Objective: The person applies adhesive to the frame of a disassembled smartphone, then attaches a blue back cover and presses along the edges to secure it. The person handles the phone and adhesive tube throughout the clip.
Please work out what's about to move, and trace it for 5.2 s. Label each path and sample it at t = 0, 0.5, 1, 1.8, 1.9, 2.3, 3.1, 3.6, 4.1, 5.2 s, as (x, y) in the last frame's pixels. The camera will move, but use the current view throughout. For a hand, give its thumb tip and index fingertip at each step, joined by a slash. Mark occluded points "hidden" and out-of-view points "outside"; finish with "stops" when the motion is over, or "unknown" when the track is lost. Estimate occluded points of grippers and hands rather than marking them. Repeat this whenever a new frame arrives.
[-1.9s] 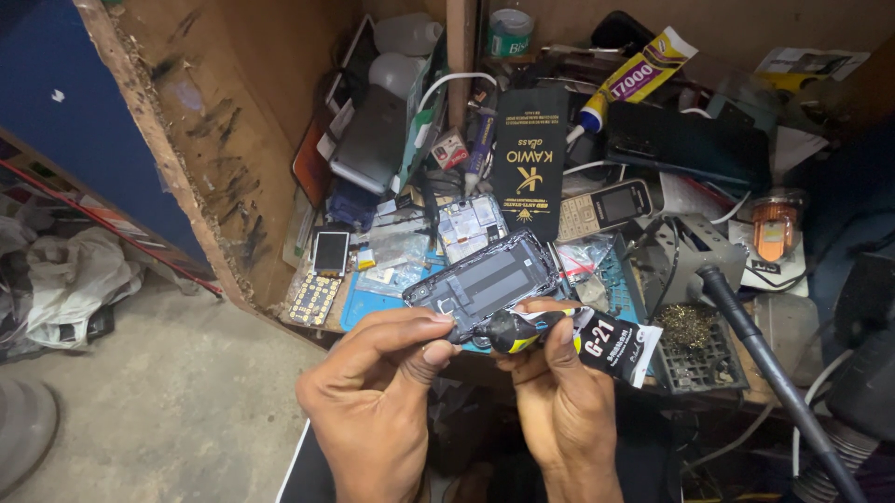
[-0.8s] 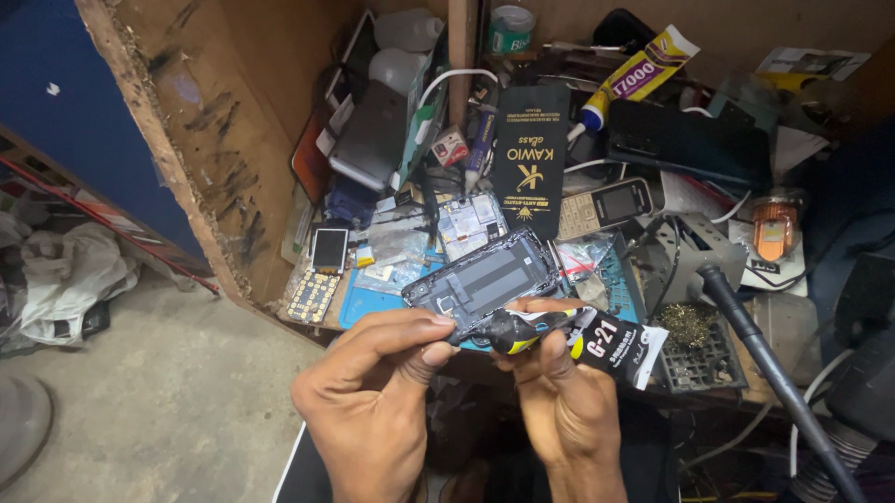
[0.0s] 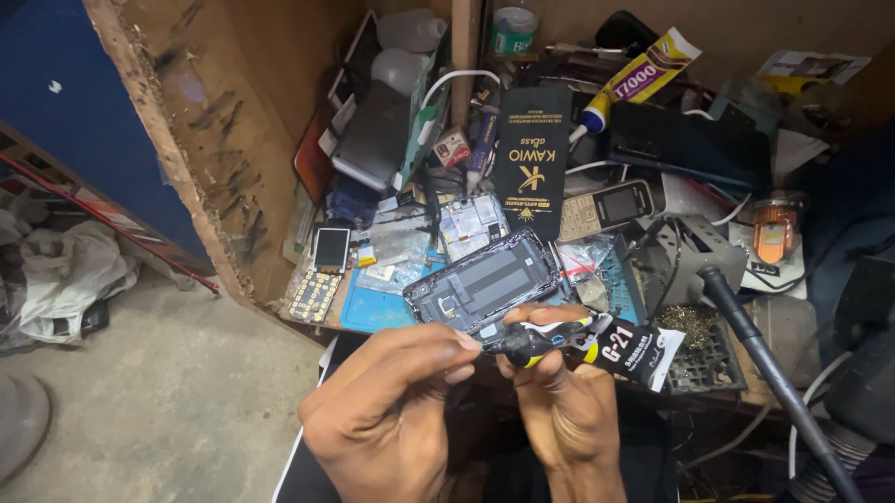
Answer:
black G-21 adhesive tube: (593, 342) (594, 342) (593, 343) (588, 341) (586, 341) (582, 343) (551, 332) (554, 327) (510, 333) (550, 312)
left hand: (437, 362)/(457, 344) (439, 357)/(452, 341) (445, 353)/(455, 344) (481, 360)/(457, 336) (483, 359)/(463, 340) (462, 340)/(450, 344) (418, 311)/(435, 320) (444, 338)/(447, 326) (417, 353)/(421, 349) (445, 303)/(445, 303)
right hand: (557, 361)/(540, 317) (559, 359)/(544, 315) (562, 359)/(543, 314) (557, 360)/(538, 317) (552, 360)/(534, 316) (534, 357)/(523, 317) (493, 334)/(491, 304) (504, 327)/(491, 309) (475, 332)/(467, 317) (539, 318)/(516, 267)

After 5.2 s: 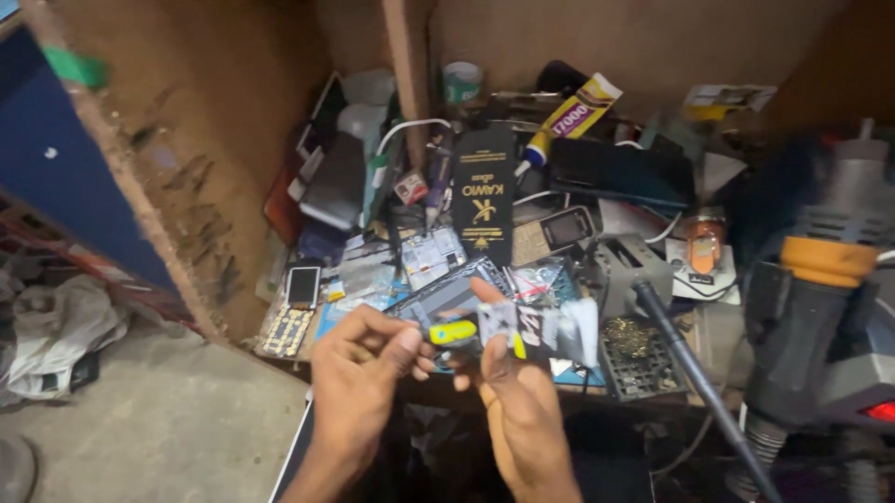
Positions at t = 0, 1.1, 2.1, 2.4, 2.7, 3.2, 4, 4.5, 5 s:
blue phone back cover with dark inner side: (447, 299) (447, 299) (447, 299) (450, 315) (451, 317) (447, 317) (439, 324) (344, 350) (346, 354)
left hand: (415, 330)/(416, 330) (351, 291)/(343, 280) (370, 340)/(346, 319) (361, 347)/(353, 338) (360, 353)/(365, 331) (356, 357)/(348, 332) (303, 347)/(335, 310) (267, 341)/(332, 281) (271, 349)/(362, 300)
right hand: (497, 337)/(479, 292) (529, 342)/(512, 317) (535, 350)/(543, 321) (527, 343)/(540, 312) (537, 330)/(542, 300) (533, 326)/(494, 314) (574, 313)/(495, 293) (481, 338)/(394, 321) (501, 340)/(508, 321)

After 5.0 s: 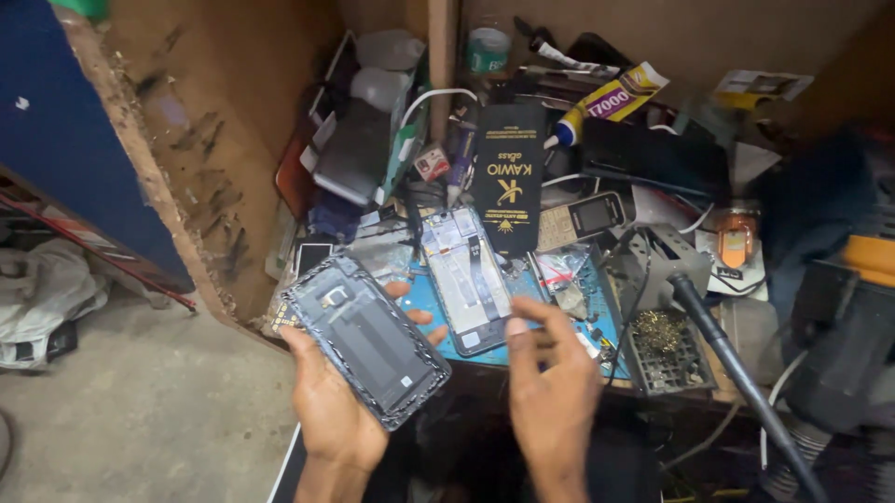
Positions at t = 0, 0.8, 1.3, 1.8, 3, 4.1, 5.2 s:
blue phone back cover with dark inner side: (364, 340) (384, 348) (402, 308) (397, 320) (409, 320) (412, 304) (465, 319)
blue-framed smartphone body: (467, 281) (484, 269) (592, 294) (556, 289) (520, 301) (426, 302) (465, 324)
left hand: (276, 330)/(372, 280) (305, 329)/(393, 288) (319, 269)/(424, 243) (319, 300)/(399, 250) (385, 297)/(400, 264) (393, 305)/(409, 268) (392, 299)/(355, 248)
right hand: (514, 327)/(520, 308) (496, 322)/(521, 300) (549, 321)/(559, 261) (573, 312)/(533, 263) (577, 308)/(505, 276) (437, 358)/(443, 299) (532, 320)/(447, 306)

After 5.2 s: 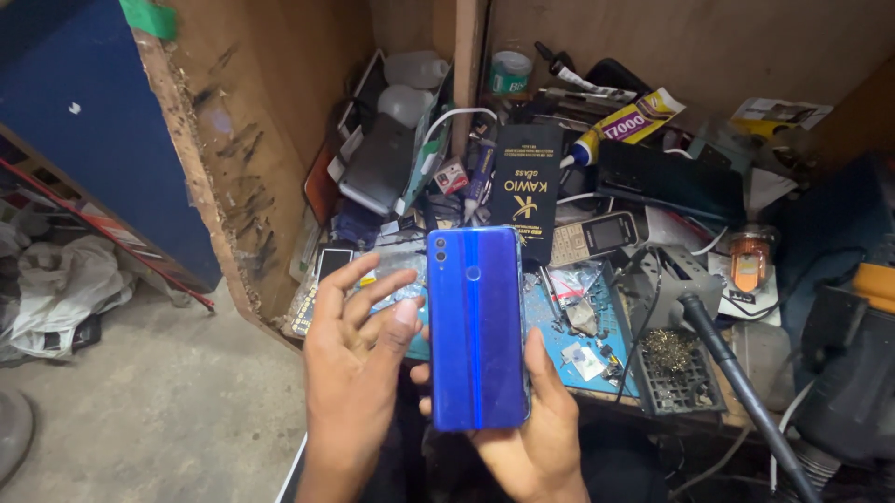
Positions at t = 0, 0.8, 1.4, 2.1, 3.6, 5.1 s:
blue phone back cover with dark inner side: (477, 328) (432, 358) (445, 342) (446, 344) (457, 305) (457, 319)
blue-framed smartphone body: (477, 328) (432, 358) (445, 342) (446, 344) (457, 305) (457, 319)
left hand: (407, 305)/(374, 255) (367, 329)/(405, 244) (396, 339)/(413, 247) (401, 342)/(421, 255) (437, 324)/(429, 288) (424, 295)/(400, 257)
right hand: (542, 334)/(459, 316) (509, 342)/(441, 337) (433, 396)/(444, 321) (438, 388)/(446, 323) (500, 347)/(481, 335) (511, 350)/(511, 332)

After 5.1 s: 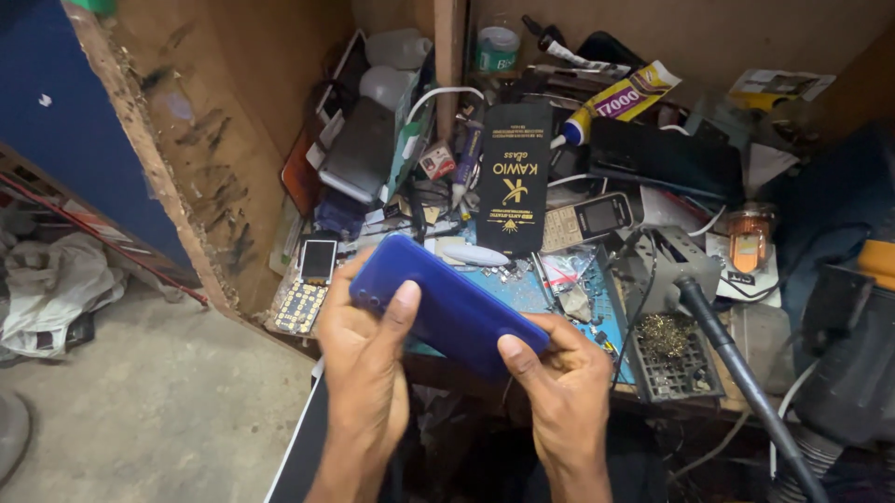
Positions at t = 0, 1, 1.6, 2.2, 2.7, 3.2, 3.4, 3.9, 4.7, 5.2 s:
blue phone back cover with dark inner side: (447, 309) (463, 328) (462, 328) (464, 327) (466, 331) (464, 332) (464, 332) (473, 322) (477, 367) (463, 359)
blue-framed smartphone body: (447, 309) (463, 325) (462, 324) (464, 323) (466, 326) (464, 327) (465, 326) (473, 322) (477, 367) (463, 359)
left hand: (412, 286)/(387, 247) (406, 296)/(395, 291) (427, 301)/(404, 290) (436, 305)/(411, 298) (455, 314)/(429, 304) (450, 312)/(424, 306) (449, 311)/(423, 306) (428, 321)/(418, 320) (484, 324)/(473, 311) (451, 307)/(438, 293)
right hand: (504, 339)/(504, 320) (537, 335)/(516, 318) (518, 327)/(506, 313) (501, 331)/(506, 320) (497, 336)/(505, 322) (506, 336)/(497, 317) (501, 330)/(497, 317) (538, 335)/(541, 308) (505, 346)/(507, 328) (489, 343)/(487, 308)

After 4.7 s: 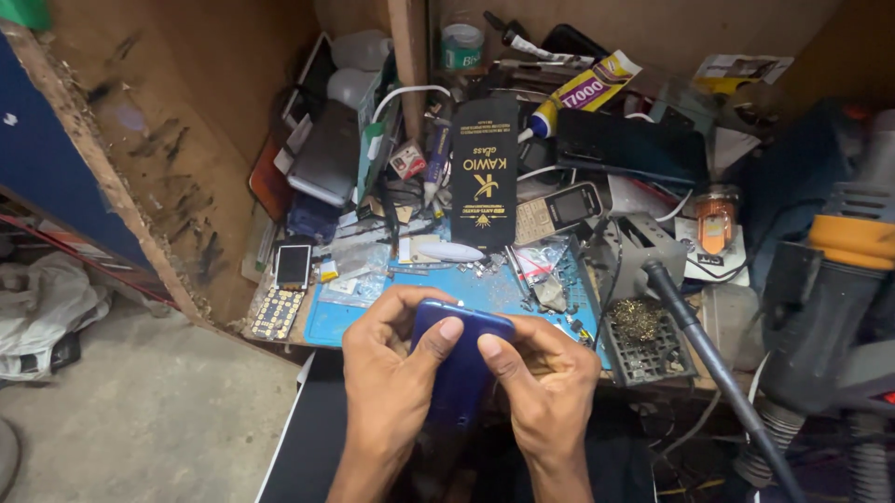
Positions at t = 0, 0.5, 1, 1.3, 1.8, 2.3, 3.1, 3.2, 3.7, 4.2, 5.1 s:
blue phone back cover with dark inner side: (459, 362) (445, 355) (440, 333) (438, 330) (432, 323) (427, 325) (438, 333) (440, 331) (435, 310) (444, 300) (432, 303)
blue-framed smartphone body: (459, 362) (445, 355) (440, 333) (438, 330) (432, 323) (427, 325) (438, 333) (440, 331) (435, 310) (444, 300) (432, 298)
left hand: (463, 320)/(452, 307) (431, 304)/(417, 292) (401, 274)/(398, 250) (392, 251)/(407, 247) (419, 261)/(418, 260) (412, 261)/(411, 269) (423, 261)/(426, 271) (422, 256)/(423, 267) (390, 257)/(391, 249) (416, 274)/(379, 224) (401, 274)/(389, 271)
right hand: (486, 340)/(488, 322) (469, 337)/(466, 303) (453, 331)/(450, 319) (450, 324)/(449, 312) (447, 315)/(444, 307) (443, 316)/(443, 310) (445, 317)/(433, 311) (448, 316)/(437, 309) (456, 331)/(456, 302) (470, 322)/(480, 297) (455, 313)/(467, 307)

